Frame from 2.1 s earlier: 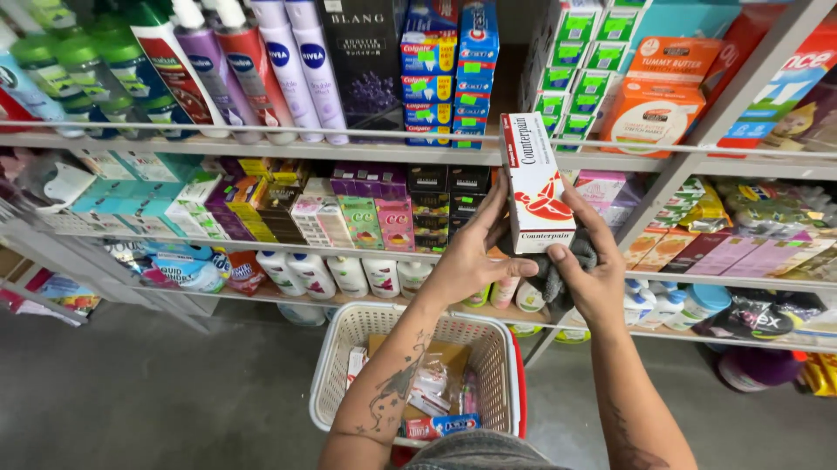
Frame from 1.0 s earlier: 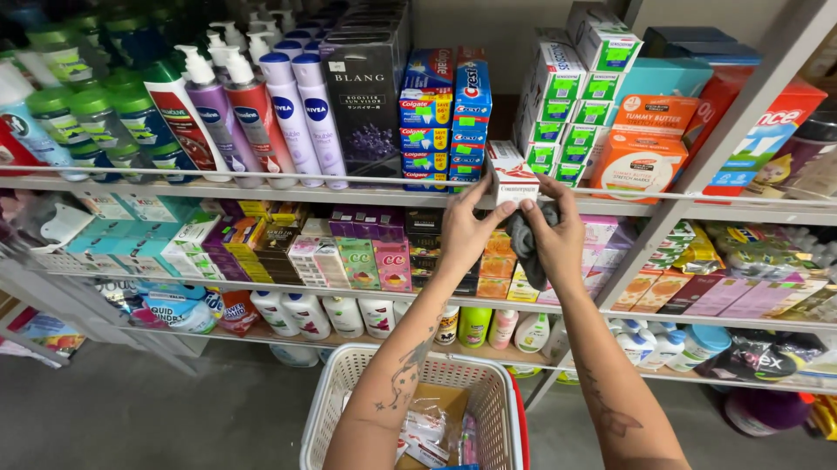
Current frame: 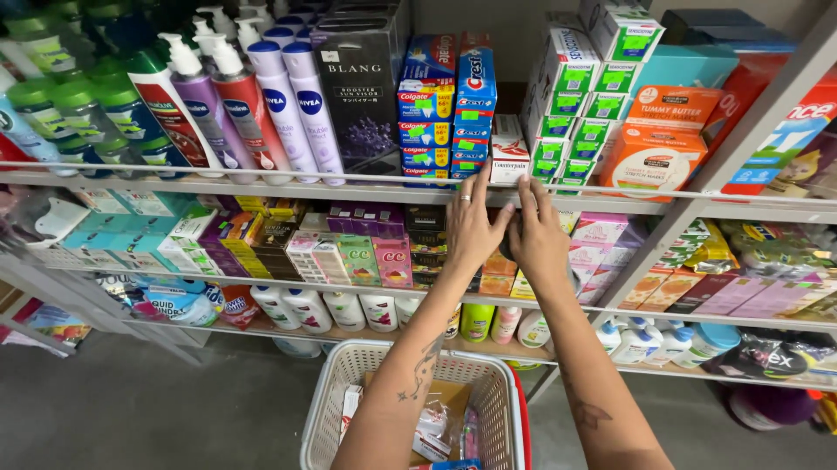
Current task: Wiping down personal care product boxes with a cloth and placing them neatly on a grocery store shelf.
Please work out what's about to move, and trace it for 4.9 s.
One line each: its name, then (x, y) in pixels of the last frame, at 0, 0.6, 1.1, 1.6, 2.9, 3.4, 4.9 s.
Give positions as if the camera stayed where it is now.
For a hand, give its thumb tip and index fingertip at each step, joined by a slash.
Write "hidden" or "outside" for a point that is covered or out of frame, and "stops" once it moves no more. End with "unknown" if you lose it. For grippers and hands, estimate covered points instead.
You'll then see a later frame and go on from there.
white and red Counterpain box: (429, 444) (429, 444) (429, 444) (429, 444) (429, 444) (429, 444) (388, 406)
dark grey cloth: (510, 238) (510, 235) hidden hidden hidden (469, 334) (429, 415)
left hand: (511, 206)/(490, 161) (500, 211)/(493, 164) (499, 208)/(496, 168) (500, 210)/(496, 166) (498, 221)/(499, 172) (437, 342)/(446, 314) (387, 391)/(384, 409)
right hand: (515, 216)/(522, 177) (512, 217)/(514, 173) (508, 210)/(517, 169) (508, 213)/(519, 173) (514, 211)/(523, 172) (485, 326)/(480, 309) (426, 390)/(424, 387)

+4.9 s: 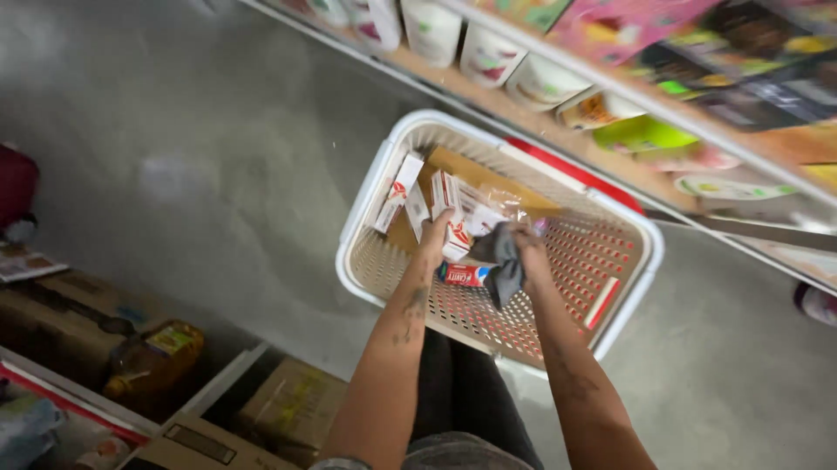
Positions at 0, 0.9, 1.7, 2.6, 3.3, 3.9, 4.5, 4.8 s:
white and red Counterpain box: (450, 218) (593, 168) (601, 238) (671, 177) (625, 195) (646, 222) (656, 254) (672, 172)
dark grey cloth: (501, 258) (613, 245) (706, 218) (732, 269) (683, 265) (703, 271) outside (663, 273)
left hand: (458, 209)/(444, 218) (555, 237)/(555, 206) (618, 294)/(643, 218) (707, 208)/(709, 180) (641, 199)/(642, 226) (678, 221)/(670, 230) (736, 241)/(759, 265) (699, 178)/(735, 170)
right hand: (510, 232)/(507, 224) (592, 249)/(638, 181) (720, 223)/(767, 209) (691, 333)/(708, 242) (788, 245)/(791, 217) (715, 281)/(800, 241) outside (630, 294)/(678, 246)

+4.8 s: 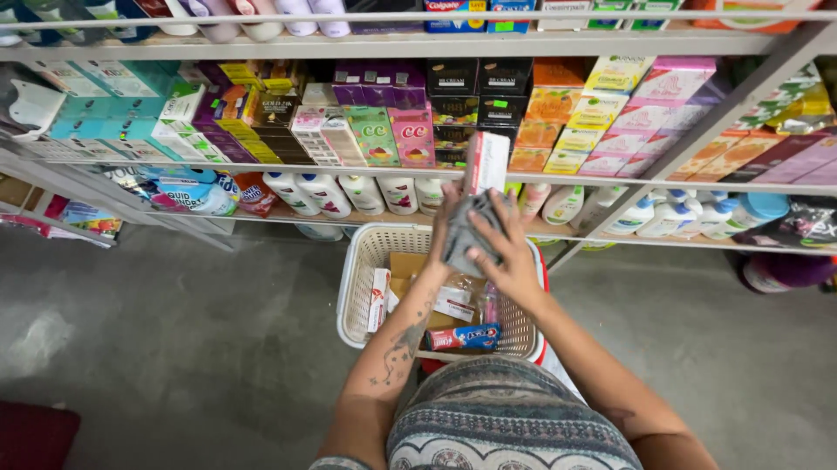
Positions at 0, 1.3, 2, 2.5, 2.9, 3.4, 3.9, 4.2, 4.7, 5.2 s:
white and red Counterpain box: (484, 189) (496, 222) (499, 215) (507, 221) (488, 196) (467, 187) (501, 213) (497, 217) (487, 199) (497, 185)
dark grey cloth: (472, 232) (502, 172) (511, 162) (531, 172) (485, 227) (500, 252) (487, 197) (491, 185) (498, 189) (523, 219)
left hand: (451, 182)/(481, 173) (486, 208)/(492, 194) (480, 201)/(485, 185) (501, 202)/(506, 190) (463, 175)/(497, 172) (452, 167)/(444, 157) (469, 184)/(502, 194) (454, 187)/(485, 186) (467, 173)/(462, 148) (474, 159)/(468, 128)
right hand: (467, 252)/(467, 215) (523, 172)/(539, 131) (509, 181)/(520, 144) (534, 145)/(542, 131) (484, 223)/(494, 184) (506, 226)/(499, 226) (493, 211)/(483, 185) (485, 214)/(485, 221) (491, 204)/(510, 175) (532, 219)/(516, 187)

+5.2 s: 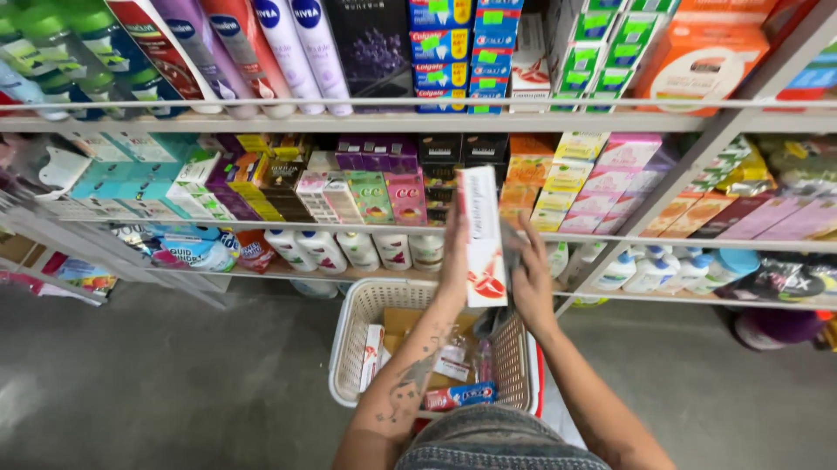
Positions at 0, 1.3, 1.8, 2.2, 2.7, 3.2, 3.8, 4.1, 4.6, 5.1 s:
white and red Counterpain box: (483, 236) (547, 123) (553, 80) (549, 75) (543, 58) (539, 50) (534, 39) stops
dark grey cloth: (509, 268) (537, 248) (545, 188) (551, 177) (550, 158) (542, 144) stops
left hand: (461, 212)/(456, 187) (548, 209)/(520, 138) (546, 131)/(527, 94) (539, 130)/(507, 91) (529, 111)/(510, 97) (516, 103)/(515, 93) (512, 98)/(510, 90) (513, 99)/(512, 92) (518, 112)/(522, 79) (515, 113)/(519, 78)
right hand: (517, 268)/(501, 238) (554, 188)/(578, 140) (556, 139)/(574, 97) (557, 131)/(570, 95) (557, 115)/(570, 113) (554, 95)/(571, 106) (550, 85)/(573, 95) (549, 86)/(571, 98) (566, 92)/(569, 73) (562, 97)/(548, 62)

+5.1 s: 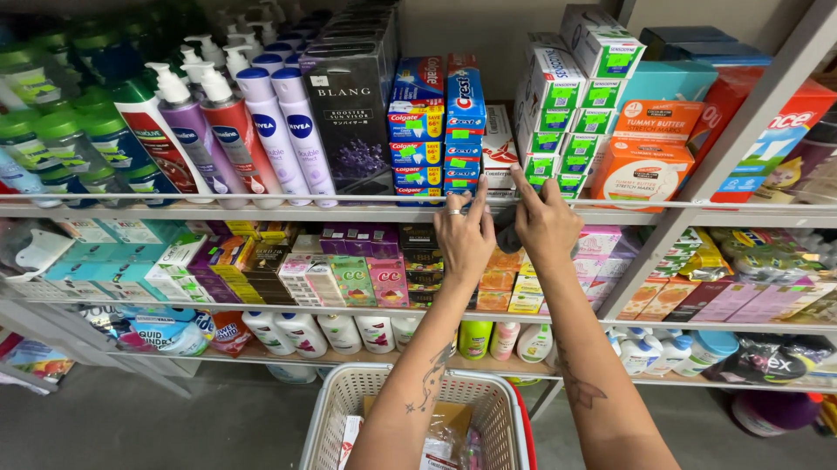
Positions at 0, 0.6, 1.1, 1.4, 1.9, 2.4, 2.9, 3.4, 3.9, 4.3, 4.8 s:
white and red Counterpain box: (498, 148) (501, 148) (490, 218) stops
white and red Counterpain box: (351, 437) (351, 437) (351, 437) (351, 437) (351, 437) (351, 437) (328, 410) (345, 420) (371, 397) (423, 414) (444, 359)
dark grey cloth: (507, 231) (508, 228) (507, 228) (507, 229) (511, 282) (423, 469) (360, 427) (363, 415) (411, 408) (405, 365) (476, 341)
left hand: (487, 206)/(489, 178) (494, 210)/(486, 182) (494, 214)/(486, 187) (490, 213)/(482, 191) (477, 315)/(480, 276) (385, 445)/(373, 454) (349, 427)/(329, 426) (357, 441)/(358, 444) (368, 393)/(371, 397) (420, 401)/(423, 394) (438, 363)/(437, 333)
right hand: (526, 194)/(512, 167) (528, 195)/(514, 166) (526, 197)/(515, 164) (525, 198)/(513, 166) (543, 273)/(547, 257) (421, 440)/(430, 437) (362, 419)/(375, 420) (346, 424)/(362, 417) (414, 390)/(418, 386) (415, 368)/(406, 349) (466, 374)/(466, 377)

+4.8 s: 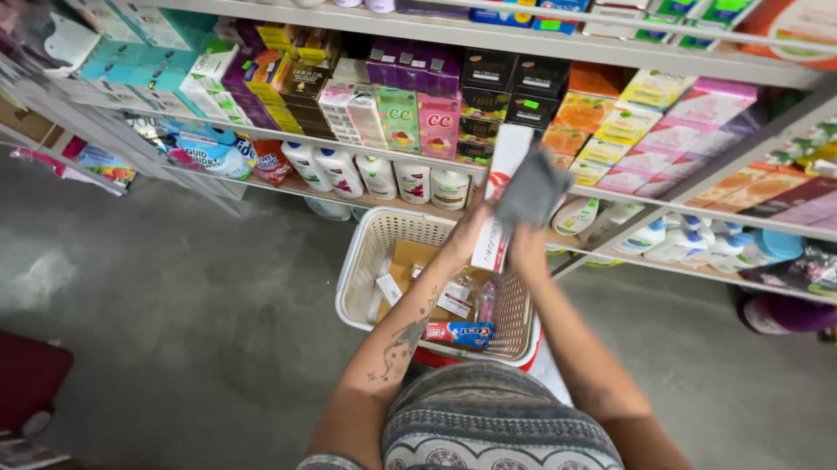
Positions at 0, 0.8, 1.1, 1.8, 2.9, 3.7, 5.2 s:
white and red Counterpain box: (502, 198) (513, 225) (504, 209) (515, 221) (520, 228) (519, 231) (554, 252)
dark grey cloth: (531, 189) (528, 165) (501, 207) (550, 153) (558, 171) (564, 166) (582, 172)
left hand: (493, 203)/(494, 172) (518, 211)/(516, 199) (493, 195)/(506, 194) (517, 209)/(520, 194) (511, 195)/(517, 201) (527, 216)/(531, 210) (548, 217)/(572, 232)
right hand: (514, 221)/(512, 225) (533, 163)/(551, 125) (503, 226)/(520, 195) (560, 172)/(577, 136) (557, 156)/(565, 166) (572, 163)/(615, 138) (576, 190)/(574, 159)

